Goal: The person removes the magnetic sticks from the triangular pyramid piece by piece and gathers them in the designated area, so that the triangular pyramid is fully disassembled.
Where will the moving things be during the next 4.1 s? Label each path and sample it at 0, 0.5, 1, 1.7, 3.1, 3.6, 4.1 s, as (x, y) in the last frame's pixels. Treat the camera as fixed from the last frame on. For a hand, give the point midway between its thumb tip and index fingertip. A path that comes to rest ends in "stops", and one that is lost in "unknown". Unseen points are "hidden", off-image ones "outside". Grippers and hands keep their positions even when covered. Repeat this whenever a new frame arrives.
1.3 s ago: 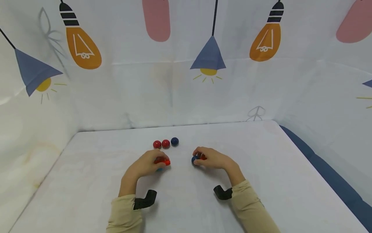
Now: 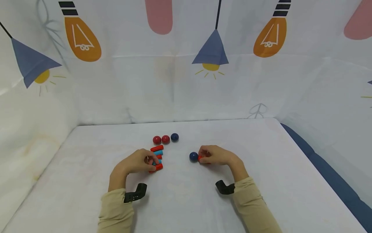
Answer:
dark blue ball: (194, 157) (189, 159) (188, 160) (188, 150) (183, 138) stops
red magnetic stick: (201, 157) (197, 160) (197, 161) (196, 164) (197, 166) (191, 166) (184, 165)
left hand: (155, 170) (154, 167) (189, 162) (192, 151) (193, 162) (193, 169) (183, 169)
right hand: (201, 161) (196, 164) (195, 166) (195, 168) (201, 170) (194, 170) (193, 170)

